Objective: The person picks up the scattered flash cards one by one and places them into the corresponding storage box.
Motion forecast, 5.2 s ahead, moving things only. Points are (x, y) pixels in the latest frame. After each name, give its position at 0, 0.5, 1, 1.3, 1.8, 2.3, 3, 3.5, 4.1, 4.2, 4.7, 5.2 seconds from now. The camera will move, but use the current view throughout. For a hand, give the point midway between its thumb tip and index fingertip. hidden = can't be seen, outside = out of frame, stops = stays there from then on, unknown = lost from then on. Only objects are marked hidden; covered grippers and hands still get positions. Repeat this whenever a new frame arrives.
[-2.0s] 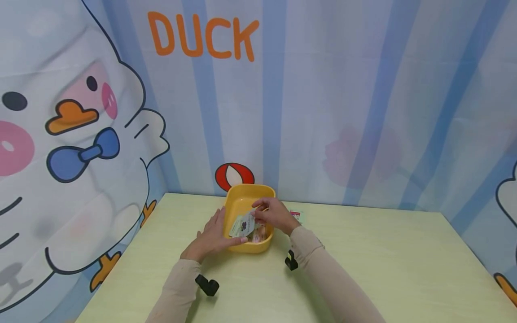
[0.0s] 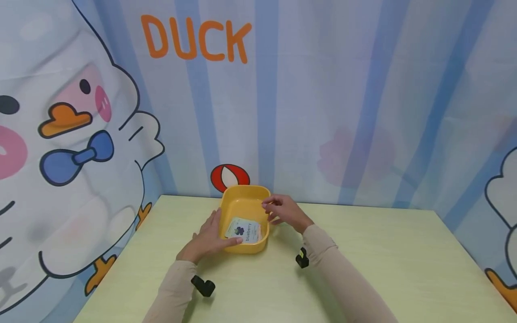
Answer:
right hand: (262, 202) (273, 201) (280, 201) (282, 202) (284, 203) (283, 205) (285, 210) stops

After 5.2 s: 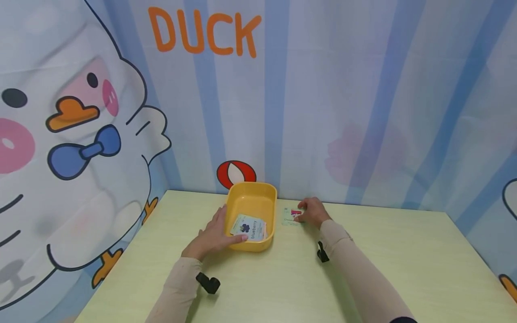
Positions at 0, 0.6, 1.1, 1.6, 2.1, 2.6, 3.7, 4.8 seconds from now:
pale green Children's Day flash card with pink picture: (294, 216) (295, 216) (296, 216) (300, 214) (303, 216) (303, 217) (302, 210) (293, 205)
right hand: (293, 209) (296, 210) (298, 209) (300, 208) (303, 207) (302, 206) (301, 199) (293, 194)

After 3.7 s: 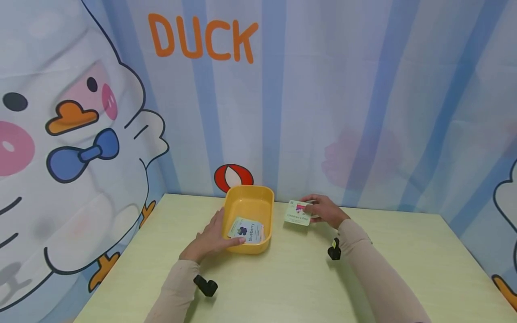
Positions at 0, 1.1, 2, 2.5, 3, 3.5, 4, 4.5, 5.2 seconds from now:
pale green Children's Day flash card with pink picture: (299, 213) (290, 207) (281, 208) (277, 210) (273, 211) (270, 212) (264, 214) (262, 215) (256, 216)
right hand: (298, 201) (290, 196) (282, 197) (278, 198) (274, 200) (271, 201) (267, 202) (264, 203) (259, 204)

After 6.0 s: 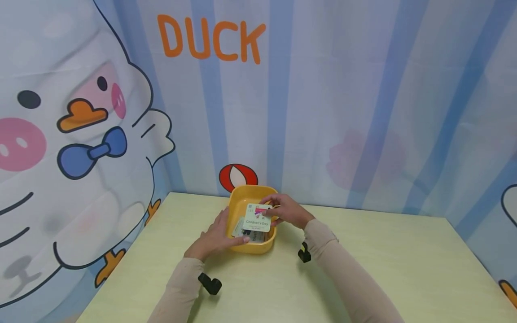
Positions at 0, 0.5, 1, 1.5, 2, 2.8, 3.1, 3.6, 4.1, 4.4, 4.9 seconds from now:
pale green Children's Day flash card with pink picture: (258, 218) (255, 219) (255, 220) (255, 221) (255, 221) (254, 231) stops
right hand: (260, 206) (257, 207) (257, 208) (257, 209) (257, 209) (257, 210) (258, 209) (258, 208) (264, 205) (268, 203) (274, 203)

